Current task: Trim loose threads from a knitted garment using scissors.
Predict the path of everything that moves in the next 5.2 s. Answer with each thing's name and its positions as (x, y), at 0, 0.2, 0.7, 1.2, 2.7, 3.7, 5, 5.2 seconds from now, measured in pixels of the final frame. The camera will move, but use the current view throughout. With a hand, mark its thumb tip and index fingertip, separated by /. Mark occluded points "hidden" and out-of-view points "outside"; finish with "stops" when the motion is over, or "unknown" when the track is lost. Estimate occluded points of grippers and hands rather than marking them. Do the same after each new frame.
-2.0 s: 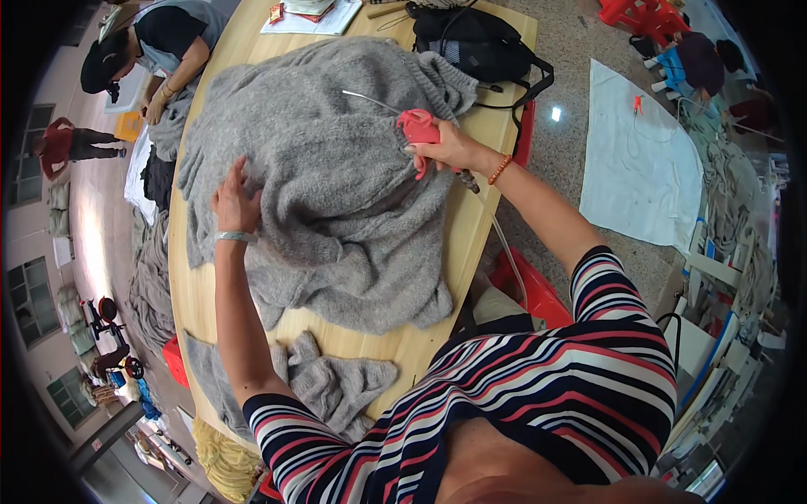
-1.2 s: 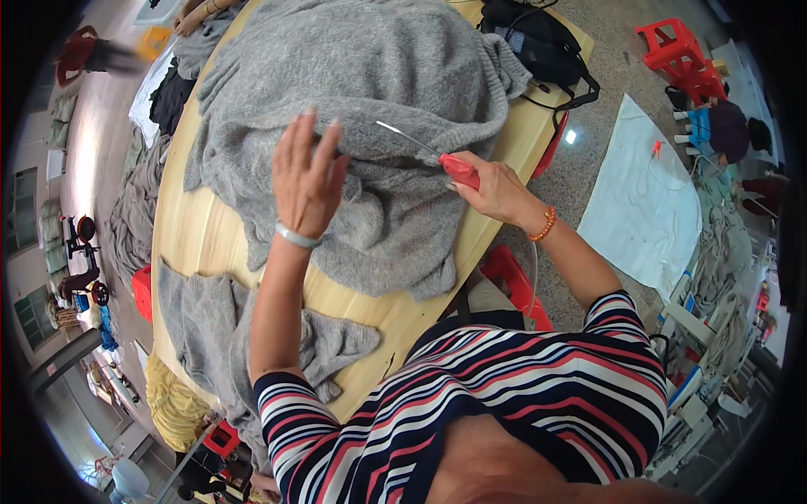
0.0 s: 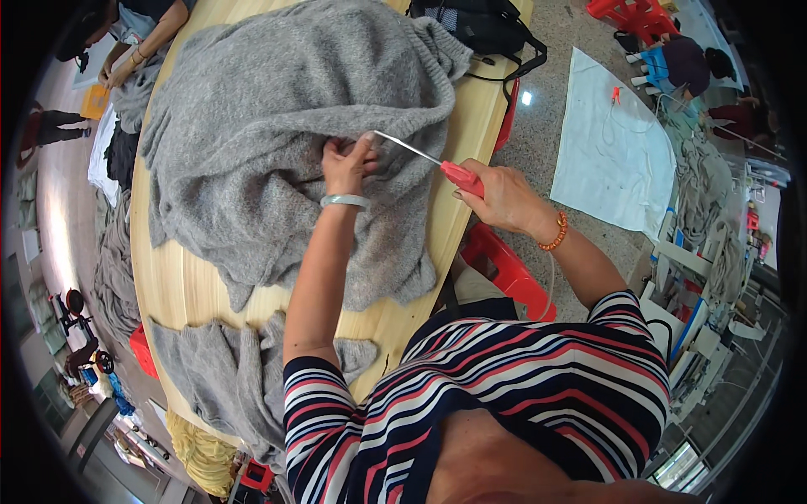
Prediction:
red air gun with metal nozzle: (462, 178) (466, 174) (461, 173) (443, 173) (429, 271) (443, 282) (447, 311) (456, 290)
grey knitted sweater: (303, 170) (299, 177) (303, 174) (310, 228) (309, 235) (299, 248) (307, 257) (303, 263)
left hand: (368, 134)/(350, 134) (373, 129)/(360, 130) (311, 159)/(316, 149) (358, 389)/(353, 390) (313, 184)/(308, 191) (349, 227)/(340, 225) (348, 256)/(347, 258) (367, 292)/(332, 277)
right hand: (461, 195)/(464, 173) (468, 192)/(471, 173) (463, 198)/(464, 178) (440, 191)/(434, 165) (434, 288)/(431, 266) (453, 297)/(452, 278) (457, 318)/(455, 301) (458, 307)/(458, 290)

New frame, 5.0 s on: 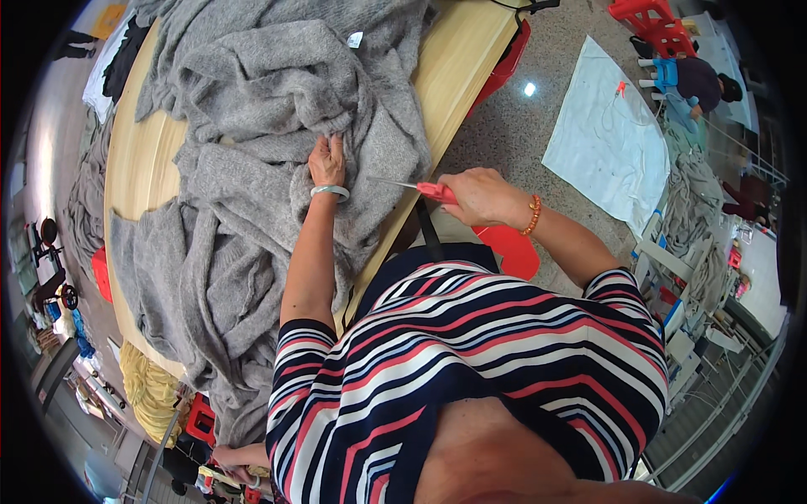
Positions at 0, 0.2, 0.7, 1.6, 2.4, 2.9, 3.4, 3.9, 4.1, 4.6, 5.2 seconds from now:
red air gun with metal nozzle: (436, 193) (449, 169) (425, 139) (395, 110) (486, 61) (459, 37) (418, 26) (391, 58) (391, 56) (343, 70) (387, 75)
grey knitted sweater: (290, 145) (286, 147) (300, 146) (171, 271) stops
grey knitted sweater: hidden hidden hidden (119, 7) outside outside outside (218, 28) (219, 38) (220, 50) (218, 51)
left hand: (336, 134)/(334, 140) (348, 175)/(315, 147) (305, 226)/(302, 212) (149, 334)/(145, 342) (257, 67)/(257, 63) (269, 15)/outside (347, 79)/(334, 67) (269, 73)/(264, 54) (291, 64)/(283, 51) (310, 77)/(302, 65) (312, 84)/(305, 61)
right hand: (447, 201)/(446, 184) (450, 188)/(451, 172) (422, 157)/(416, 141) (403, 127)/(407, 105) (479, 70)/(478, 59) (455, 47)/(446, 34) (416, 36)/(405, 22) (396, 70)/(387, 53) (395, 72)/(391, 54) (356, 82)/(355, 65) (399, 88)/(398, 71)

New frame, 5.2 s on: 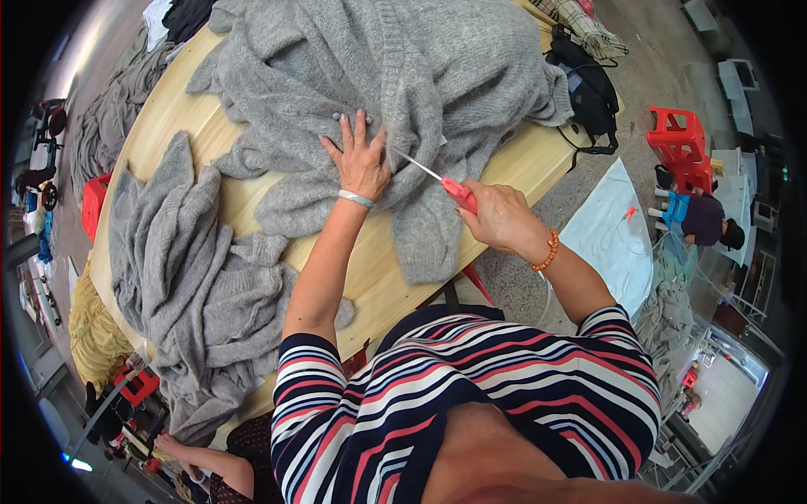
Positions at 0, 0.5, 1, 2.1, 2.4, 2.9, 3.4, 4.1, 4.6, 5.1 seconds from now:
red air gun with metal nozzle: (459, 194) (467, 193) (461, 200) (484, 174) (447, 144) (460, 189) (453, 215) (453, 221) (415, 210) (422, 235)
grey knitted sweater: (325, 107) (326, 102) (325, 107) (349, 55) (338, 87) (328, 118) (325, 158) (303, 156) (296, 176) (287, 185)
left hand: (380, 155)/(383, 129) (368, 130)/(366, 109) (376, 254)/(365, 253) (365, 78)/(368, 74) (371, 129)/(372, 122) (363, 163)/(378, 155) (386, 219)/(354, 189) (335, 136)/(300, 142) (322, 165)/(319, 163) (315, 164)/(318, 158)
right hand: (464, 213)/(469, 194) (465, 212)/(470, 193) (462, 217)/(463, 198) (484, 194)/(483, 173) (452, 166)/(452, 144) (457, 211)/(450, 179) (446, 234)/(444, 202) (453, 238)/(451, 207) (424, 232)/(424, 210) (433, 255)/(432, 230)

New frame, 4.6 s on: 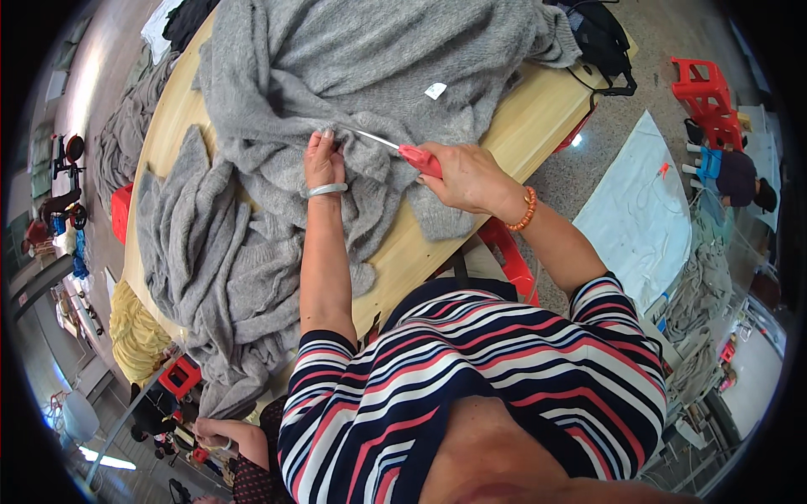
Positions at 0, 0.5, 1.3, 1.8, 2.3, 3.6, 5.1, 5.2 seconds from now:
red air gun with metal nozzle: (420, 160) (431, 186) (489, 187) (455, 175) (458, 166) (531, 109) (528, 189) (514, 195)
grey knitted sweater: (290, 139) (291, 148) (298, 163) (167, 227) (199, 242) (208, 232) stops
grey knitted sweater: (403, 50) (403, 50) (403, 50) (403, 50) (403, 50) (387, 168) (389, 154) (383, 158)
left hand: (328, 132)/(325, 130) (323, 133)/(326, 127) (359, 184)/(356, 157) (132, 283)/(109, 272) (150, 263)/(138, 277) (383, 202)/(380, 177) (444, 111)/(440, 104) (438, 115)/(438, 104)
right hand: (431, 181)/(430, 160) (444, 205)/(442, 181) (479, 204)/(479, 182) (446, 190)/(445, 172) (454, 188)/(463, 168) (524, 117)/(522, 96) (525, 205)/(528, 183) (517, 211)/(517, 187)

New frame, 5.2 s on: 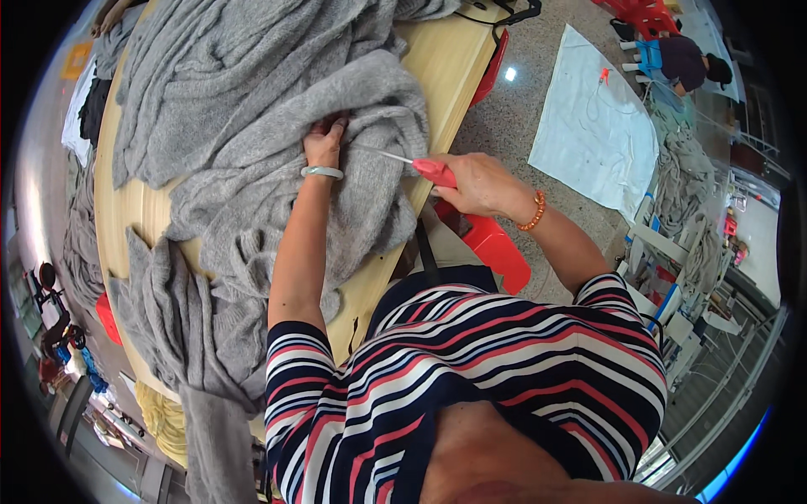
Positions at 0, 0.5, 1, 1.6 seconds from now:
red air gun with metal nozzle: (434, 171) (424, 184) (411, 196) (461, 188)
grey knitted sweater: (309, 176) (310, 184) (319, 177) (324, 172)
left hand: (336, 117)/(333, 106) (326, 151)/(325, 146) (335, 158)/(328, 149) (381, 121)/(380, 114)
right hand: (442, 187)/(436, 161) (429, 200)/(425, 175) (420, 211)/(417, 191) (460, 209)/(460, 188)

